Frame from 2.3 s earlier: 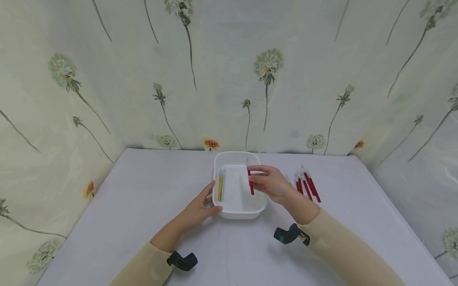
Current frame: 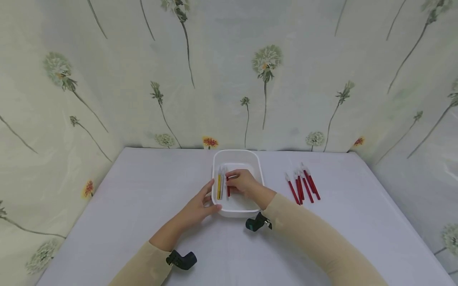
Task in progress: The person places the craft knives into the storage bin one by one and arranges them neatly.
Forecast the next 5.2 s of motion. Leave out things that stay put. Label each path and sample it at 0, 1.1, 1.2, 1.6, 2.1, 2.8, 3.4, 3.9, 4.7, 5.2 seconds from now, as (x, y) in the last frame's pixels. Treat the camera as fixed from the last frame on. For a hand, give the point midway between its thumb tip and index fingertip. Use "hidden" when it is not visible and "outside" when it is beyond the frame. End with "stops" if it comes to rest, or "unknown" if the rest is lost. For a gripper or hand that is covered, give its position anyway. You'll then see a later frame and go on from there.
right hand: (234, 177) (234, 177) (234, 177) (234, 177) (235, 177) (238, 172) (248, 171) (258, 173) (287, 176) (305, 174)

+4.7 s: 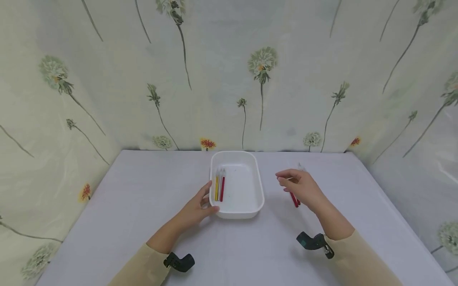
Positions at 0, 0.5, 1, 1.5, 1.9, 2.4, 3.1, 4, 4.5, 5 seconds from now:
red craft knife: (312, 186) (312, 186) (312, 186) (312, 186) (312, 187) (313, 187) (314, 186) (315, 181) (307, 174) (293, 168)
right hand: (284, 177) (302, 175) (314, 175) (315, 177) (315, 179) (314, 180) (316, 181) (319, 175) (311, 169) (299, 167)

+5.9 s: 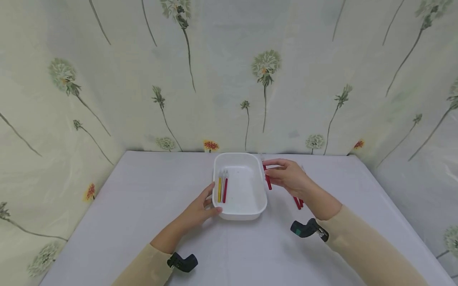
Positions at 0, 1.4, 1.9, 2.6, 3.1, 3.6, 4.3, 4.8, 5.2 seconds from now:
red craft knife: (266, 174) (235, 180) (234, 182) (232, 185) stops
right hand: (272, 166) (242, 175) (240, 178) (239, 181) (239, 181) (238, 181) (239, 181) (241, 176) (245, 172)

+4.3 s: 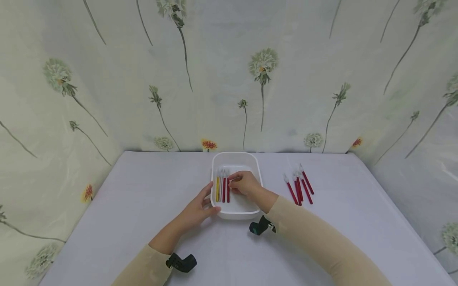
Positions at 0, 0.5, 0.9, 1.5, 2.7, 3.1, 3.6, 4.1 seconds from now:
right hand: (237, 180) (239, 175) (244, 171) (261, 171) (297, 175) (310, 175) stops

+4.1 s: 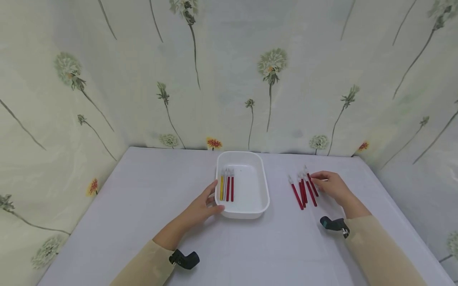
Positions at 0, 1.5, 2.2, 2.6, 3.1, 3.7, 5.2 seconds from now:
red craft knife: (311, 181) (314, 183) (316, 184) (315, 184) (309, 185) (296, 183) (252, 179)
right hand: (317, 177) (317, 180) (319, 180) (318, 181) (313, 180) (301, 178) (259, 173)

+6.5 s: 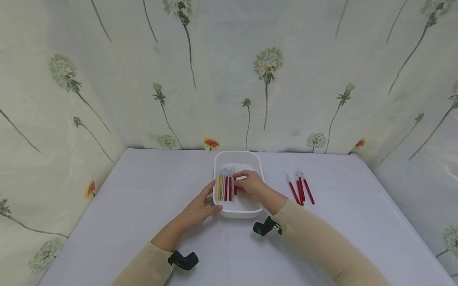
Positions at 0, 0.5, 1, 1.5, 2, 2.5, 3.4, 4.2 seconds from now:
right hand: (242, 178) (242, 180) (241, 180) (242, 180) (242, 181) (242, 181) (249, 171) (281, 171)

